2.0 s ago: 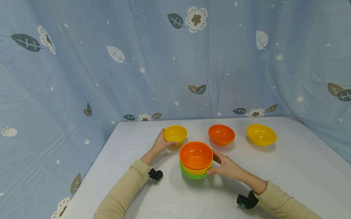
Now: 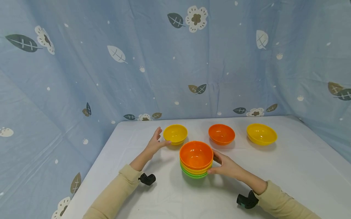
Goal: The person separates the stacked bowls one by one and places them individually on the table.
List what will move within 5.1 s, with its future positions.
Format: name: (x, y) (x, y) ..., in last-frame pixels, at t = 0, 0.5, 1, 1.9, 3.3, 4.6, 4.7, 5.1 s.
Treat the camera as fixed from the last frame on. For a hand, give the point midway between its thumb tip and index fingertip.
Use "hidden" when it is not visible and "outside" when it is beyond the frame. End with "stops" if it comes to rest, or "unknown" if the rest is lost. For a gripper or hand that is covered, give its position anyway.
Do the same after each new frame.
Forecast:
orange plastic bowl: (196, 155) (196, 155) (196, 155) (196, 155) (197, 155) (185, 143) (184, 142) (177, 140)
left hand: (164, 134) (167, 139) (171, 144) (184, 153) (190, 154) (178, 143) (177, 142) (170, 140)

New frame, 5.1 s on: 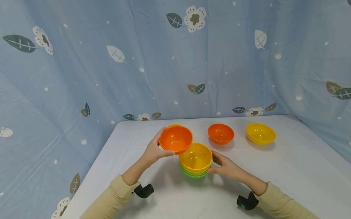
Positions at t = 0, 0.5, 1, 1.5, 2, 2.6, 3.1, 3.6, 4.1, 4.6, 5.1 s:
orange plastic bowl: (176, 139) (165, 136) (159, 135) (154, 134) (150, 135) (147, 135) (143, 135) stops
left hand: (169, 139) (158, 137) (151, 135) (147, 134) (142, 135) (138, 135) (135, 135) stops

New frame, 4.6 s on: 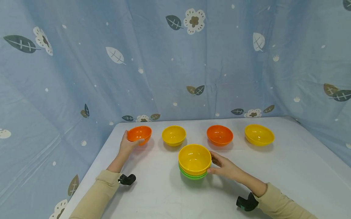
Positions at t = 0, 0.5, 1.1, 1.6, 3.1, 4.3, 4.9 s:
left hand: (131, 135) (132, 136) (133, 137) (132, 139) (134, 138) (162, 148) (173, 156)

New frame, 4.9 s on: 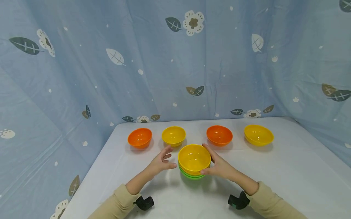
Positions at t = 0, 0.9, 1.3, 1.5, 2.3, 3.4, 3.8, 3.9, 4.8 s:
yellow plastic bowl: (194, 159) (194, 159) (194, 158) (195, 157) (206, 148) (245, 149) (256, 151) (258, 152) (279, 164)
left hand: (173, 156) (185, 161) stops
right hand: (200, 158) (197, 159) (197, 159) (198, 158) (211, 149) (253, 151) (265, 153) (268, 154) (290, 163)

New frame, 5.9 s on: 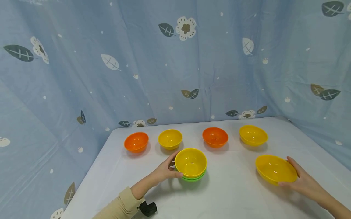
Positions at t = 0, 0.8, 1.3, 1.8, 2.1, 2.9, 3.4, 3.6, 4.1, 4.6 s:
right hand: (285, 168) (285, 170) (279, 165) (260, 159) (246, 157) (230, 154) (221, 155) (218, 155) (211, 158) (204, 160)

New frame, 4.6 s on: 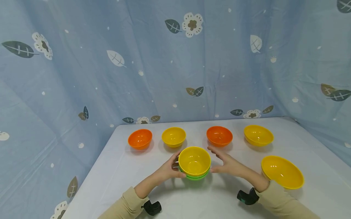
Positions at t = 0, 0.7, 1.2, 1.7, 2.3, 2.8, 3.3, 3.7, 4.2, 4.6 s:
yellow plastic bowl: (195, 161) (195, 161) (195, 161) (194, 160) (197, 156) (207, 149) (218, 148) (224, 151) (226, 158) (227, 162)
right hand: (208, 159) (201, 161) (198, 161) (197, 161) (199, 156) (210, 149) (221, 148) (228, 150) (230, 158) (231, 161)

